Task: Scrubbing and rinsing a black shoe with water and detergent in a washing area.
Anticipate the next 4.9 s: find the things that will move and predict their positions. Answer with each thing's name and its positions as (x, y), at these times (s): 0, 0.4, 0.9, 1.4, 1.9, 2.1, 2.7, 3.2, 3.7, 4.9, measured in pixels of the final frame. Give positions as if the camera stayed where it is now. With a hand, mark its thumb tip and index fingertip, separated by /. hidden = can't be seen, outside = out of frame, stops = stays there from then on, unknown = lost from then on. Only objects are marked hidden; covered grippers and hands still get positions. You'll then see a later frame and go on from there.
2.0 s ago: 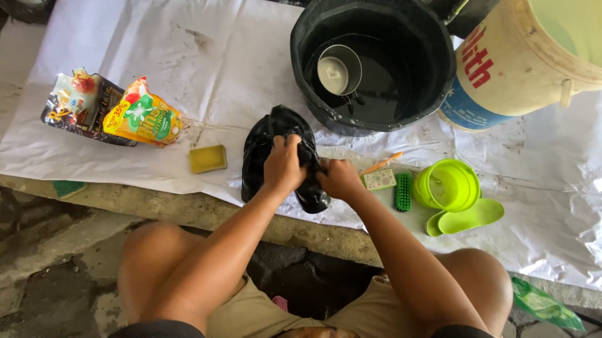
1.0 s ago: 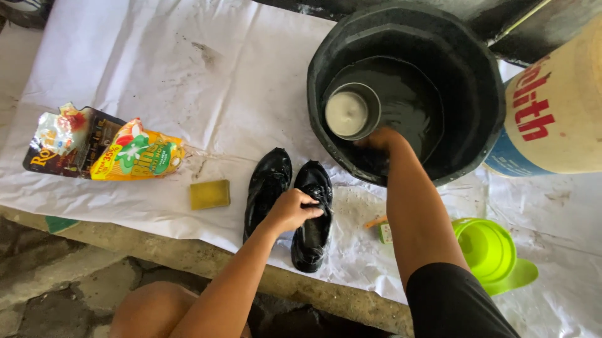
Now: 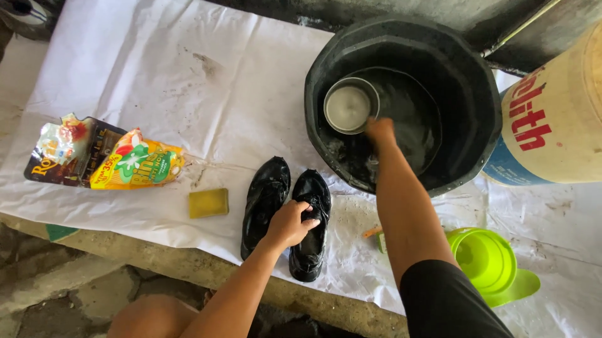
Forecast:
black shoe with studded sole: (309, 225) (310, 226) (310, 224) (312, 224) (334, 267) (334, 270) (330, 267) (329, 272) (333, 258) (348, 253)
small metal pot with handle: (352, 105) (402, 98) (366, 104) (376, 138) (401, 211) (397, 257) (387, 281) (381, 291) (375, 273) (401, 268)
left hand: (317, 222)/(310, 212) (317, 225)/(312, 214) (312, 231)/(310, 211) (305, 225)/(309, 204) (337, 257)/(338, 245) (350, 268)/(341, 253) (342, 311)/(349, 276) (353, 286)/(354, 261) (339, 257)/(342, 244) (346, 244)/(333, 224)
right hand: (370, 123)/(374, 126) (382, 123)/(404, 128) (388, 126)/(401, 102) (401, 146)/(403, 145) (424, 233)/(436, 215) (411, 279)/(445, 244) (403, 313)/(440, 262) (400, 330)/(433, 272) (395, 314)/(436, 267) (397, 236)/(391, 234)

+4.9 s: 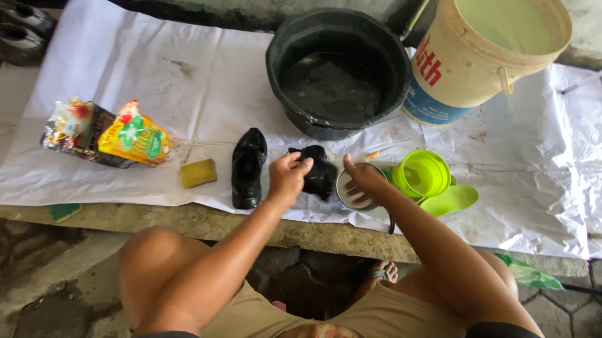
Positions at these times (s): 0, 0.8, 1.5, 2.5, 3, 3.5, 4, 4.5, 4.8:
black shoe with studded sole: (314, 172) (335, 157) (312, 144) (297, 111) (308, 105) (295, 114) (294, 110) (302, 115) (306, 139)
left hand: (310, 160)/(299, 155) (308, 119)/(299, 121) (286, 157)/(304, 111) (314, 135)/(271, 105) (335, 123)/(290, 105) (315, 127)/(279, 107) (307, 133)/(276, 109) (320, 138)/(277, 114) (317, 120)/(285, 129)
right hand: (350, 155)/(349, 166) (354, 189)/(345, 138) (344, 175)/(318, 133) (345, 103)/(304, 112) (339, 89)/(302, 82) (313, 91)/(287, 98) (332, 95)/(305, 98) (322, 96)/(306, 102) (320, 98)/(306, 104)

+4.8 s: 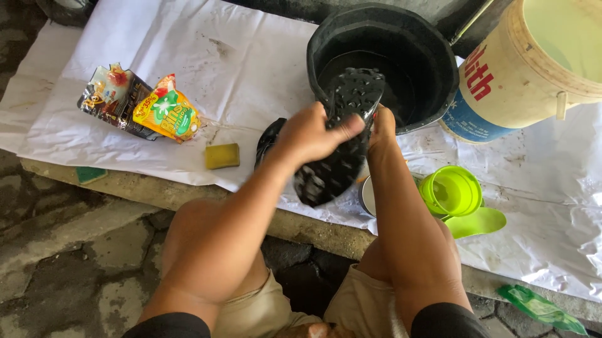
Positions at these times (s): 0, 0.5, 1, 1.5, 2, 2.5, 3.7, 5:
black shoe with studded sole: (340, 136) (343, 149) (380, 146) (375, 142) (354, 116) (351, 112) (349, 104) (337, 95)
left hand: (364, 119)/(324, 123) (332, 92)/(331, 126) (350, 94)/(356, 103) (356, 90)/(361, 109) (358, 152)/(334, 105) (336, 151)/(335, 97) (373, 133)/(331, 85) (361, 113)/(340, 94)
right hand: (360, 95)/(344, 99) (369, 102)/(365, 102) (377, 111)/(374, 113) (406, 100)/(403, 107) (395, 96)/(378, 99) (414, 75)/(386, 90) (405, 75)/(357, 82) (379, 90)/(371, 92)

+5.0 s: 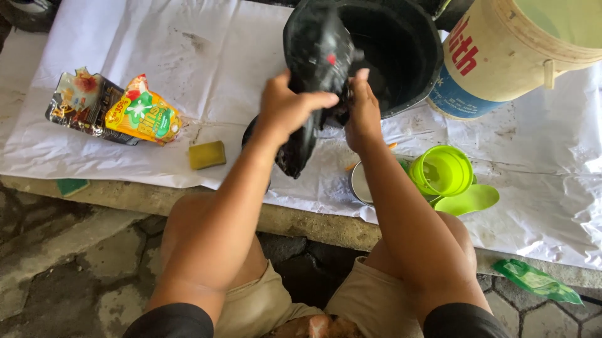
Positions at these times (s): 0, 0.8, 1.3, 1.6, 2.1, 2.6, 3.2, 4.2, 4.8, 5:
black shoe with studded sole: (315, 83) (313, 74) (325, 84) (332, 83) (324, 98) (322, 91) (325, 109) (283, 152) (303, 171) (308, 176)
small metal pot with handle: (374, 182) (374, 182) (374, 182) (374, 182) (374, 182) (374, 182) (374, 182) (378, 179) (400, 147) (408, 62)
left hand: (338, 100)/(316, 82) (324, 97)/(312, 75) (338, 112)/(321, 80) (342, 113)/(324, 84) (339, 121)/(312, 102) (335, 115)/(325, 88) (301, 103)/(273, 47) (293, 148)/(284, 138) (311, 186)/(306, 168) (304, 194)/(314, 176)
right hand: (359, 74)/(351, 76) (339, 121)/(343, 100) (363, 57)/(340, 71) (374, 64)/(345, 61) (356, 76)/(347, 105) (362, 69)/(331, 94) (355, 116)/(352, 97) (392, 210)/(401, 191) (444, 165)/(441, 151) (431, 105)/(440, 90)

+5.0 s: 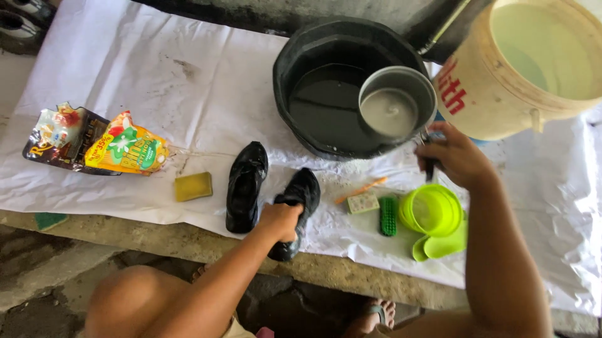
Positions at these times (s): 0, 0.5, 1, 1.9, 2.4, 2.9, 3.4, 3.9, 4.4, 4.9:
black shoe with studded sole: (295, 212) (296, 209) (293, 209) (295, 218) (295, 213) (302, 213) (299, 216) (300, 214) (302, 213) (307, 203)
small metal pot with handle: (397, 103) (373, 97) (318, 116) (344, 197) (334, 212) (353, 210) (340, 187) (328, 184) (379, 193) (379, 202)
left hand: (291, 232)/(302, 212) (301, 246)/(310, 213) (303, 244)/(310, 207) (307, 216)/(303, 218) (310, 227)/(303, 224) (317, 235)/(312, 219) (307, 206)/(308, 200) (304, 202)/(302, 195) (321, 228)/(308, 224) (310, 201)/(298, 189)
right hand: (419, 150)/(428, 134) (365, 129)/(379, 112) (344, 129)/(343, 125) (380, 235)/(374, 223) (368, 250)/(363, 239) (378, 249)/(372, 235) (361, 235)/(360, 216) (361, 236)/(354, 222) (394, 223)/(405, 208) (379, 235)/(389, 221)

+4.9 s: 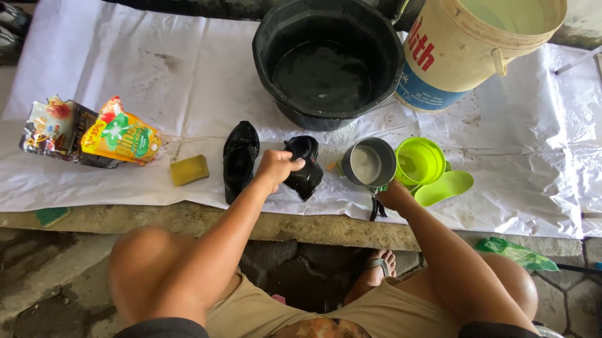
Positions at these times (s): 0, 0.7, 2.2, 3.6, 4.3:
black shoe with studded sole: (301, 167) (326, 167) (288, 132) (301, 122) (301, 114)
left hand: (304, 163)/(291, 157) (310, 171)/(304, 169) (296, 134)/(286, 106) (320, 145)/(282, 113) (311, 135)/(278, 99)
right hand: (372, 193)/(380, 180) (319, 167)/(334, 151) (336, 151)/(344, 144) (344, 119)/(313, 123) (347, 105)/(313, 111)

